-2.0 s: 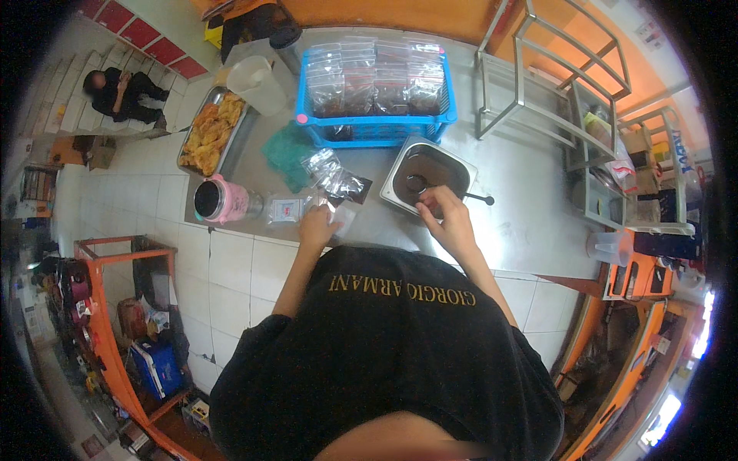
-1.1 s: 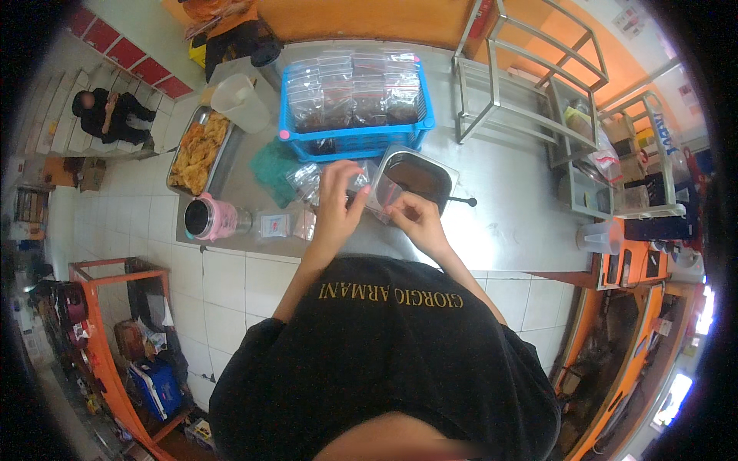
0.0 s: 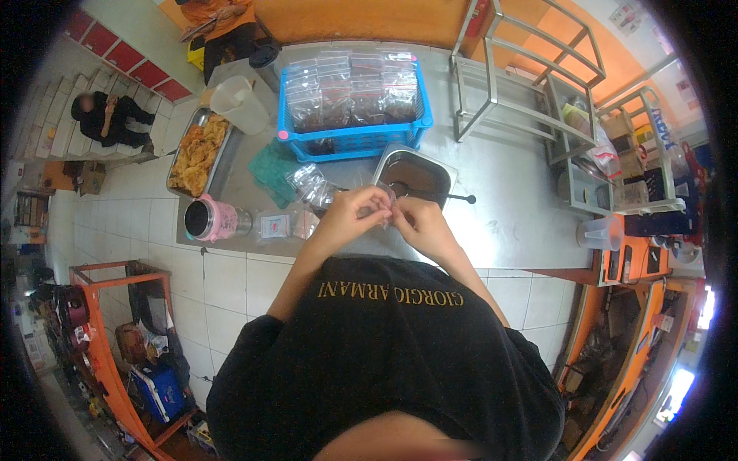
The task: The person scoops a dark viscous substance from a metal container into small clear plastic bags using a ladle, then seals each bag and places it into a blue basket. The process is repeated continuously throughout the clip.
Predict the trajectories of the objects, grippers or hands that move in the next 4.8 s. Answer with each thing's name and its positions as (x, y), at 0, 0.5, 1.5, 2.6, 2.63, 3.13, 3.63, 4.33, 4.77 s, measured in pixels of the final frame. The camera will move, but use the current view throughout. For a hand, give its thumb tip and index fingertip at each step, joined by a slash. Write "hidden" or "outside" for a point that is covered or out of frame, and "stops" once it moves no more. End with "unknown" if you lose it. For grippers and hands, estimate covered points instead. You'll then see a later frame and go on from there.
black ladle: (441, 195) (441, 195) (441, 195) (429, 194) (426, 194) (428, 204) (453, 180) (446, 165) (446, 165)
small clear zip bag: (383, 203) (382, 200) (397, 201) (342, 188) (342, 188) (346, 185) (365, 177) (396, 178) (396, 179)
left hand: (386, 213)/(386, 204) (383, 209)/(379, 208) (381, 202)/(370, 175) (354, 199)/(348, 170) (354, 199)/(347, 169) (358, 199)/(348, 163) (379, 191)/(370, 157) (403, 196)/(391, 156) (402, 194)/(391, 150)
right hand: (394, 210)/(395, 213) (392, 210)/(399, 211) (416, 202)/(422, 191) (438, 195)/(442, 189) (436, 196)/(440, 191) (445, 211)/(446, 208) (480, 192)/(482, 193) (485, 177)/(492, 174) (484, 177)/(489, 169)

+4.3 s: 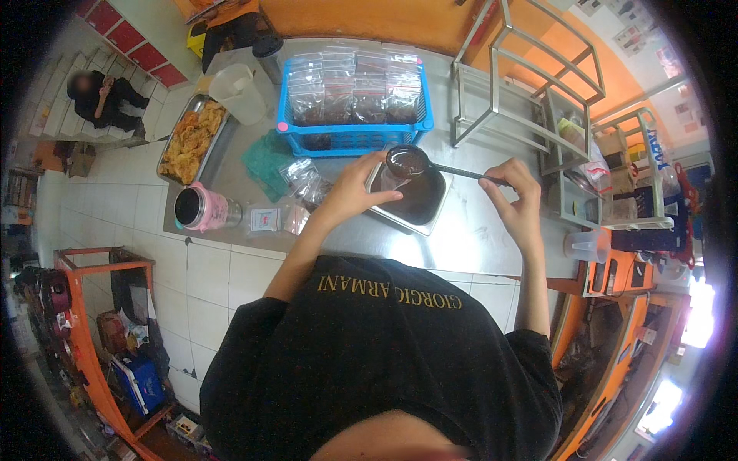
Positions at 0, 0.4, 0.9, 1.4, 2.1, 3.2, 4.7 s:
black ladle: (445, 169) (445, 169) (444, 167) (438, 206) (437, 175) stops
small clear zip bag: (391, 179) (391, 179) (389, 179) (381, 178) (400, 198) (324, 189) (324, 189)
small clear zip bag: hidden hidden hidden hidden hidden (298, 223) (385, 194)
left hand: (399, 197)/(390, 157) (399, 195)/(391, 150) (397, 196)/(383, 152) (380, 192)/(379, 185) (386, 197)/(381, 168) (303, 215)/(291, 200) (387, 211)/(381, 201)
right hand: (483, 184)/(490, 181) (482, 183)/(488, 176) (473, 186)/(475, 180) (454, 206)/(455, 196) (410, 204)/(414, 200) (409, 214)/(409, 210) (386, 210)/(398, 191)

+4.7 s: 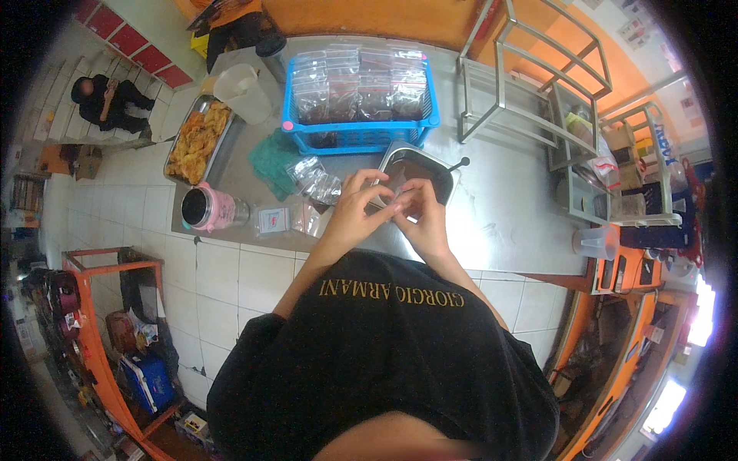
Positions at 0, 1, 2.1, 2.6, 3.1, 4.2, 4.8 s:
black ladle: (441, 174) (441, 174) (441, 174) (441, 174) (438, 183) (447, 191) (453, 167)
small clear zip bag: (392, 191) (388, 199) (398, 198) (395, 208) (354, 190) (358, 173) (389, 176)
left hand: (394, 209)/(388, 199) (386, 204)/(381, 201) (383, 197)/(371, 168) (401, 227)/(406, 184) (370, 204)/(364, 171) (373, 190)/(361, 157) (398, 194)/(388, 155)
right hand: (393, 208)/(405, 189) (394, 206)/(398, 200) (413, 202)/(418, 197) (404, 215)/(406, 195) (450, 180)/(457, 167) (460, 200)/(462, 197) (487, 182)/(492, 177)

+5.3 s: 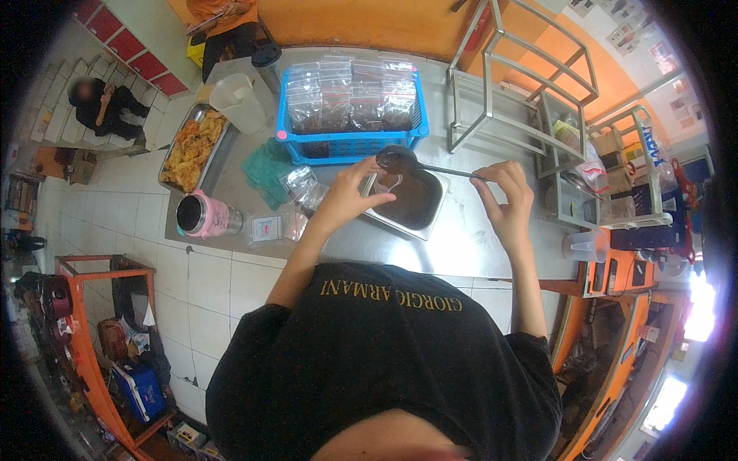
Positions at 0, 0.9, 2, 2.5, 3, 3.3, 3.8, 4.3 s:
black ladle: (438, 169) (432, 175) (433, 199) stops
small clear zip bag: (385, 183) (374, 179) (383, 209) (324, 193) (335, 201) stops
small clear zip bag: hidden hidden hidden hidden hidden (308, 230) (357, 198) (381, 204)
left hand: (393, 199)/(380, 164) (378, 195)/(375, 172) (377, 208)/(371, 184) (313, 190)/(311, 175) (320, 222)/(312, 215) (314, 235)/(310, 232) (330, 187)/(336, 190) (381, 221)/(380, 217)
right hand: (475, 184)/(478, 178) (452, 195)/(450, 196) (394, 215)/(397, 207) (412, 206)/(412, 201) (416, 214)/(414, 204) (408, 216)/(405, 207) (377, 221)/(375, 217) (383, 220)/(388, 222)

